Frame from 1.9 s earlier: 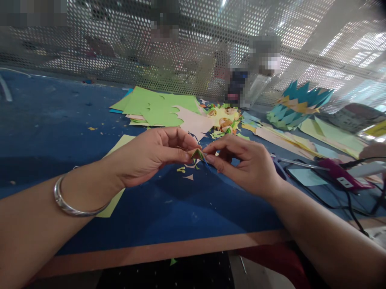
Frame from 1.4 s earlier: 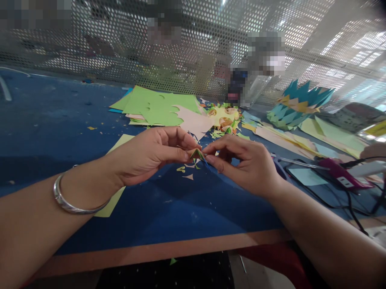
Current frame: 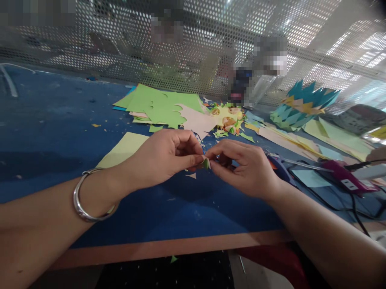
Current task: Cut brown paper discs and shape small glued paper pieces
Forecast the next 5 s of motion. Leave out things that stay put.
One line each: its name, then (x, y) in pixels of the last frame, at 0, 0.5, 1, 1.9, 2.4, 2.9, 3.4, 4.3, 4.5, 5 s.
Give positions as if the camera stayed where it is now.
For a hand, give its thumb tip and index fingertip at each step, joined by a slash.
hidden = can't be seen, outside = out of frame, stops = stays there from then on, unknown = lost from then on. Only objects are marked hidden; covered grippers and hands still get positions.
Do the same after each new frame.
small folded green and peach paper piece: (206, 163) (202, 170) (205, 160) (208, 155) (208, 156) (208, 157) (205, 157) (207, 159) (204, 161) (203, 162)
left hand: (211, 160)/(202, 158) (206, 163)/(202, 160) (203, 144)/(201, 139) (195, 155)/(202, 150) (205, 164)/(200, 155) (206, 166)/(200, 157) (195, 158)/(201, 158) (203, 161)/(199, 161) (195, 165)/(199, 164) unknown
right hand: (211, 163)/(207, 163) (209, 172)/(200, 160) (211, 164)/(205, 155) (213, 161)/(209, 152) (212, 163)/(206, 153) (212, 163)/(207, 154) (211, 163)/(206, 156) (209, 162)/(207, 159) (208, 163)/(207, 162) (210, 163)/(205, 163)

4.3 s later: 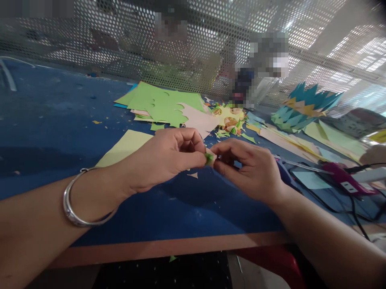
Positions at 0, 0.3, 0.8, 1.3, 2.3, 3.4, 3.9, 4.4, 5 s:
small folded green and peach paper piece: (210, 158) (207, 161) (205, 161) (207, 157) (206, 160) (203, 154) (199, 146) (197, 140) (199, 143)
blue hot glue gun: (284, 172) (284, 172) (284, 172) (284, 172) (284, 172) (284, 172) (284, 172) (287, 175) (326, 138)
left hand: (207, 160)/(203, 160) (197, 164)/(202, 163) unknown
right hand: (212, 162)/(209, 158) (211, 162)/(210, 162) (212, 162)/(208, 163) (214, 158)/(209, 159) (214, 160)/(209, 163) (224, 152)/(219, 153) (285, 172)/(287, 172) (290, 190)/(293, 187) (296, 164)/(294, 166)

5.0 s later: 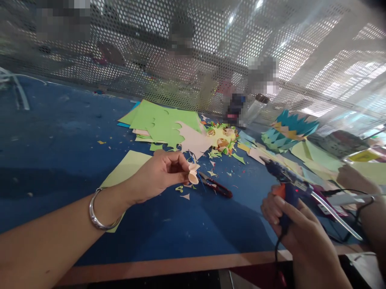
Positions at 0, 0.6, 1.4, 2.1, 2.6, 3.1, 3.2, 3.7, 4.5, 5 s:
small folded green and peach paper piece: (193, 173) (198, 184) (199, 187) (199, 186) (188, 162) (189, 162) (187, 159) (181, 149) (183, 156) (185, 159)
blue hot glue gun: (286, 185) (253, 201) (252, 203) (252, 203) (260, 181) (247, 170) (245, 172) (247, 176) stops
left hand: (194, 179)/(187, 174) (196, 185)/(194, 187) (198, 189)/(195, 190) (198, 190)/(194, 189) (191, 166)/(183, 162) (191, 163)/(185, 162) (189, 161)/(182, 159) (181, 151)/(176, 150) (185, 157)/(180, 155) (184, 160)/(182, 158)
right hand: (274, 194)/(273, 194) (238, 211)/(247, 231) (237, 211)/(243, 231) (235, 208)/(243, 227) (254, 188)/(254, 196) (246, 172)/(258, 185) (246, 168)/(256, 176) (186, 190)/(181, 190) (186, 187)/(182, 191) (184, 188)/(181, 192)

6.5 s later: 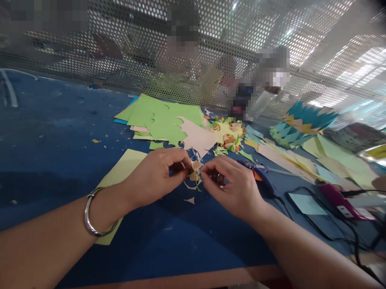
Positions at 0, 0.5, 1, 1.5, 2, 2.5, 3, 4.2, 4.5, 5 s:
small folded green and peach paper piece: (195, 170) (195, 171) (194, 170) (195, 168) (195, 167) (194, 159) (215, 145) hidden hidden hidden
left hand: (187, 171)/(192, 172) (186, 171)/(191, 173) (186, 172)/(192, 174) (189, 169)/(191, 172) (186, 168)/(189, 172) (187, 162)/(187, 163) (191, 167)/(187, 171) (155, 130)/(155, 129) (158, 134)/(159, 132) (161, 138)/(162, 137)
right hand: (207, 173)/(205, 179) (207, 173)/(205, 180) (205, 173)/(201, 175) (203, 174)/(202, 169) (203, 173)/(202, 171) (199, 170)/(202, 171) (220, 146)/(220, 151) (215, 136)/(217, 134) (211, 139)/(213, 134) (209, 141)/(210, 137)

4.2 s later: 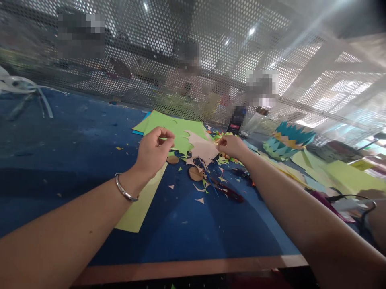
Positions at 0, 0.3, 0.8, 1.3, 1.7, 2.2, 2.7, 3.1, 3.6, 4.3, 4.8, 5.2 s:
peach paper sheet with cutouts: (203, 149) (203, 150) (202, 150) (211, 117) (202, 121) (163, 117) (172, 126) (185, 132) (187, 131) (189, 139) (191, 135) (204, 140)
large brown cardboard disc: (196, 173) (196, 173) (196, 173) (196, 173) (196, 173) (196, 174) (207, 159) (213, 148) (202, 157) (202, 160) (199, 152) (203, 159)
left hand: (174, 139)/(174, 139) (176, 142)/(176, 141) (178, 146)/(178, 145) (181, 148)/(180, 145) (184, 140)/(168, 121) (174, 131)/(171, 139) (180, 140)/(171, 141) (195, 154)/(188, 153) (206, 164)/(202, 156) (205, 158)/(205, 156) (201, 150)/(201, 152) (206, 156)/(205, 160)
right hand: (218, 147)/(220, 146) (215, 149)/(216, 145) (213, 151)/(213, 148) (231, 123)/(229, 123) (228, 129)/(230, 128) (198, 167)/(197, 158) (203, 167)/(207, 151) (211, 155)/(218, 140) (201, 161)/(207, 149) (200, 166)/(205, 153) (212, 155)/(218, 143) (212, 156)/(210, 150)

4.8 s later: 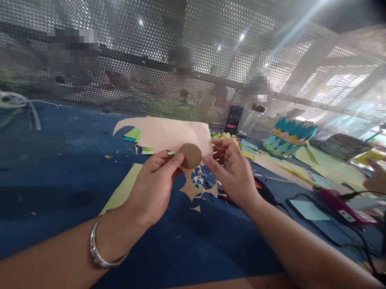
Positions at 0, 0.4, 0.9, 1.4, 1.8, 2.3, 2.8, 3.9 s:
peach paper sheet with cutouts: (175, 136) (190, 141) (190, 144) (187, 144) (186, 146) (182, 145) (185, 144) (169, 142)
large brown cardboard disc: (190, 156) (197, 163) (197, 167) (194, 167) (194, 169) (194, 169) (194, 170) (184, 159)
left hand: (190, 153)/(191, 155) (197, 159)/(196, 164) (187, 148)/(192, 159) (191, 152)/(195, 161) (192, 154)/(199, 159) (193, 155)/(199, 160) (195, 155)/(198, 166) (191, 156)/(186, 160)
right hand: (203, 158)/(211, 144) (203, 159)/(203, 152) (202, 163)/(205, 159) (199, 164)/(203, 160) (199, 166)/(203, 161) (199, 167)/(202, 160) (198, 167)/(201, 160) (227, 189)/(232, 190)

